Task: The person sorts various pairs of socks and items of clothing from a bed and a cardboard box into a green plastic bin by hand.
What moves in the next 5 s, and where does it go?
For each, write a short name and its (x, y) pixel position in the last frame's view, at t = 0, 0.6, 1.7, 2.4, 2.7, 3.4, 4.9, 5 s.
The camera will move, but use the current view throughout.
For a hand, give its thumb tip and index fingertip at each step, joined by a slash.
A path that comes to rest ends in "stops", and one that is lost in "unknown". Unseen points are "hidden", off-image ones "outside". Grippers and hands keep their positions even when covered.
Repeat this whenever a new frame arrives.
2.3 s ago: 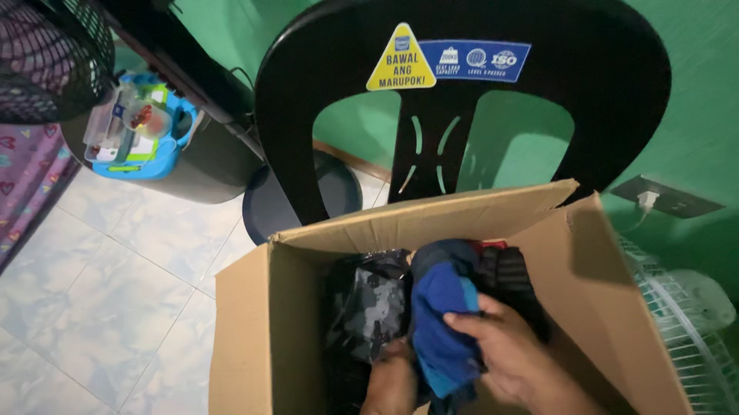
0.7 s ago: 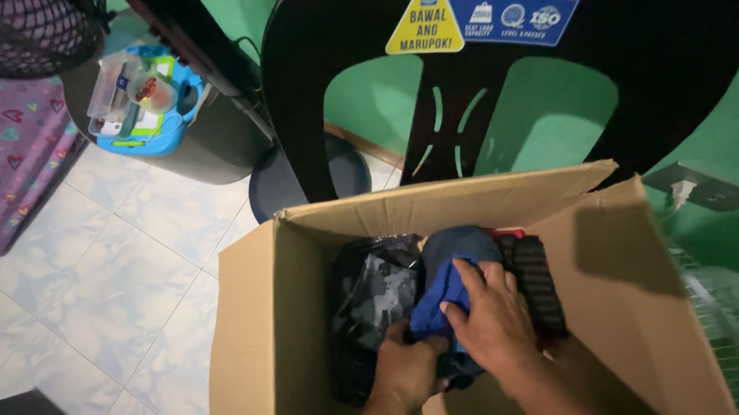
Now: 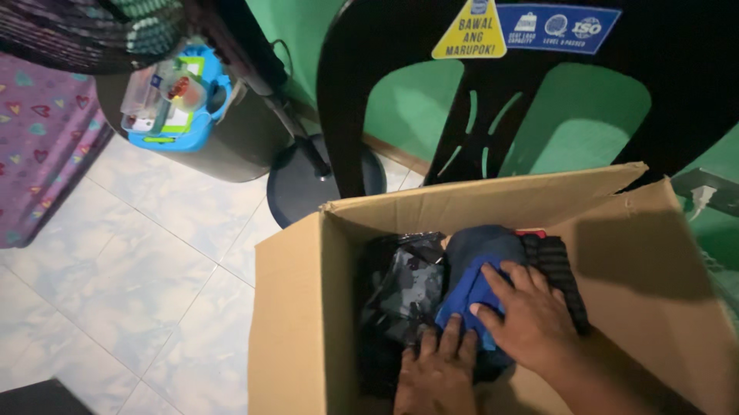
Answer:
blue socks: (471, 302) (494, 291) (494, 291) hidden hidden hidden hidden hidden
left hand: (469, 367)/(468, 328) (476, 378)/(452, 298) unknown
right hand: (478, 310)/(485, 262) (515, 278)/(528, 249) unknown

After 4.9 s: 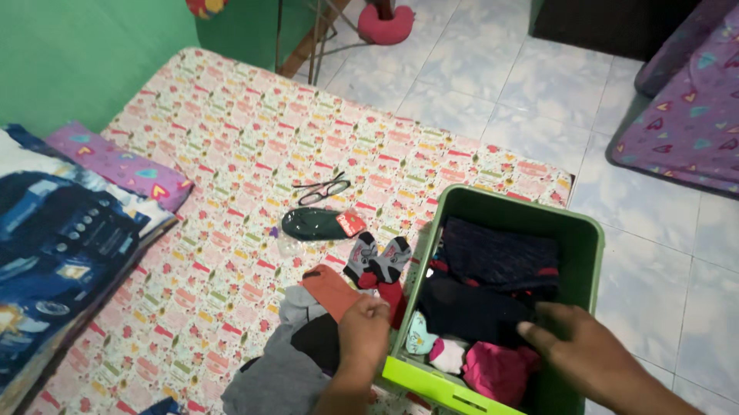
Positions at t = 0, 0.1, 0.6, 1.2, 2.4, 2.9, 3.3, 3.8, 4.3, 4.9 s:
gray and black sport socks: (378, 258) (378, 258) (378, 258) (376, 255) (364, 266) (419, 314) (481, 329) (496, 370) (505, 346) (524, 291)
left hand: (385, 305)/(384, 306) (380, 309)/(379, 313) (388, 291)/(388, 295) (382, 267)/(374, 269) (356, 269)/(352, 271) (385, 297)/(384, 287) (441, 320)/(438, 302) (459, 360)/(456, 334) (469, 341)/(460, 315) (460, 328)/(451, 311)
right hand: (528, 327)/(545, 311) (496, 325)/(515, 302) (428, 323)/(428, 276) (406, 320)/(407, 270) (409, 292)/(418, 268) (448, 302)/(442, 298) (515, 312)/(510, 303) (520, 366)/(522, 355) (528, 341)/(522, 331) (537, 287)/(528, 279)

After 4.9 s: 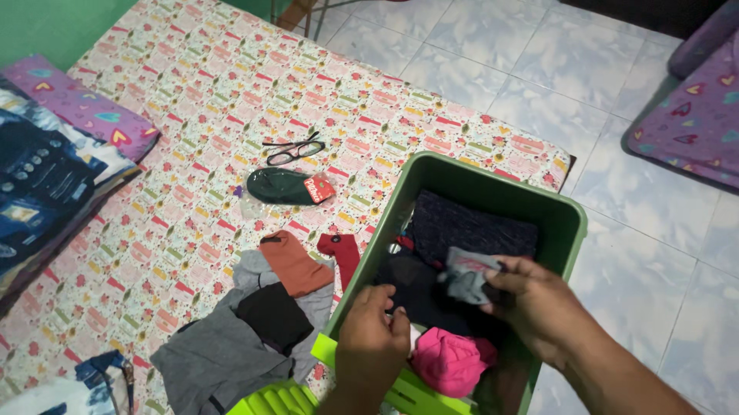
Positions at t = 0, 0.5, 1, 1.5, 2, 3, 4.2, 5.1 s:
gray and black sport socks: (471, 277) (458, 291) (454, 295) (443, 290) (409, 334) hidden hidden hidden
red sock: (345, 255) (345, 255) (345, 255) (345, 255) (345, 255) (345, 255) (314, 247) (262, 223)
orange sock: (294, 264) (294, 264) (294, 264) (294, 264) (294, 264) (294, 264) (302, 272) (251, 249)
left hand: (398, 310)/(392, 291) (400, 305)/(396, 286) (390, 305)/(392, 288) (381, 290)/(381, 275) (316, 282)/(315, 271) (325, 276)/(323, 269) (297, 241)/(296, 241) (251, 227)/(248, 220)
right hand: (492, 272)/(486, 263) (472, 300)/(499, 260) (472, 296)/(493, 273) (446, 292)/(452, 290) (422, 343)/(426, 323) (341, 280)/(351, 242) (332, 285)/(344, 239) (331, 301)/(345, 259)

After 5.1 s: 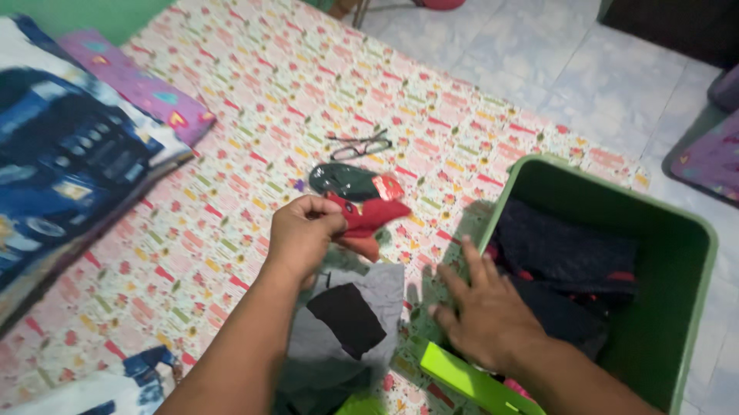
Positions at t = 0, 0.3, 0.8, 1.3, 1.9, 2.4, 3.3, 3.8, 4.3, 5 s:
red sock: (369, 216) (398, 239) (707, 369) outside hidden hidden hidden hidden hidden hidden
orange sock: (360, 243) (361, 270) outside hidden hidden hidden hidden hidden hidden hidden
left hand: (341, 220)/(338, 213) (365, 217)/(365, 209) (653, 307)/(662, 282) unknown
right hand: (437, 310)/(444, 264) (443, 299)/(458, 254) (706, 317)/(595, 303) outside unknown

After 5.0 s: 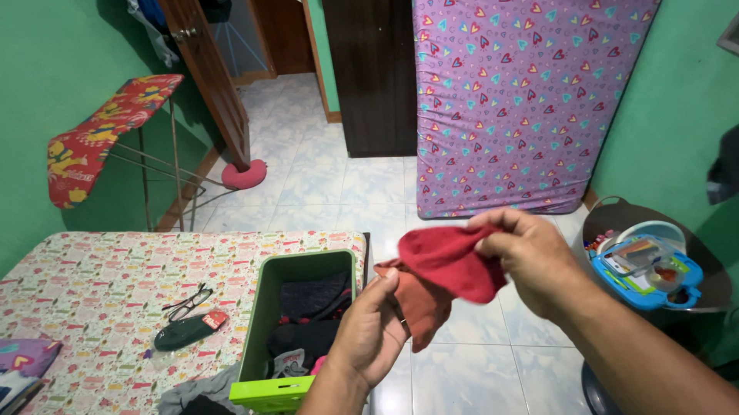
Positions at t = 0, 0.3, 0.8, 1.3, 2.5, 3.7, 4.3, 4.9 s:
red sock: (453, 261) (441, 220) (420, 288) (438, 291) (460, 289) outside outside outside
orange sock: (420, 305) (425, 303) (405, 342) (412, 343) (429, 341) (644, 370) outside outside
left hand: (390, 270)/(415, 260) (395, 280)/(415, 272) (405, 281)/(410, 274) (416, 271)/(429, 270) (435, 228)/(461, 235) (671, 362)/(674, 363) outside outside
right hand: (480, 244)/(470, 227) (457, 257)/(442, 247) (433, 285)/(437, 288) (446, 266)/(449, 271) (480, 240)/(452, 250) outside outside outside

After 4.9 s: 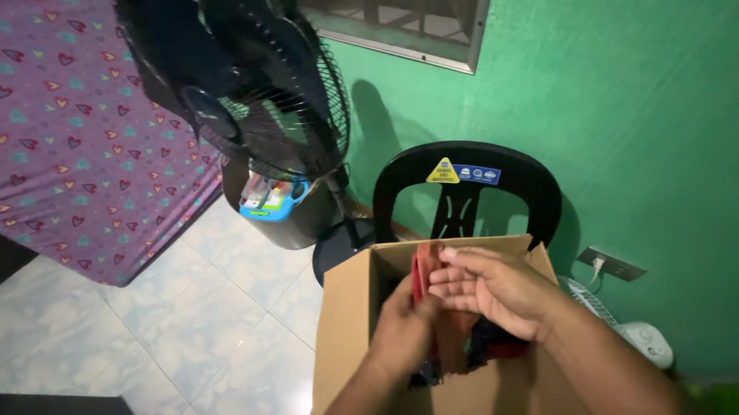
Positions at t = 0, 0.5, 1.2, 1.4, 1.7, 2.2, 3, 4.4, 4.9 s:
red sock: (418, 282) (442, 295) (452, 327) (456, 328) (460, 333) (460, 325) (455, 345) (477, 317) (456, 344)
orange sock: (448, 317) (474, 304) (478, 332) (481, 333) (484, 339) (480, 332) (473, 345) (465, 307) (459, 352)
left hand: (436, 293)/(437, 267) (442, 274)/(459, 273) (468, 347)/(463, 337) (471, 351)/(470, 343) (473, 357)/(471, 340) (472, 374)/(460, 330) outside/(467, 373) (407, 389)/(410, 396) (448, 365)/(437, 380)
right hand: (456, 253)/(441, 261) (477, 285)/(467, 291) (486, 323)/(480, 316) (490, 327)/(484, 318) (492, 329)/(488, 317) (491, 333)/(500, 312) (461, 361)/(465, 317) (426, 326)/(419, 314) (467, 350)/(473, 357)

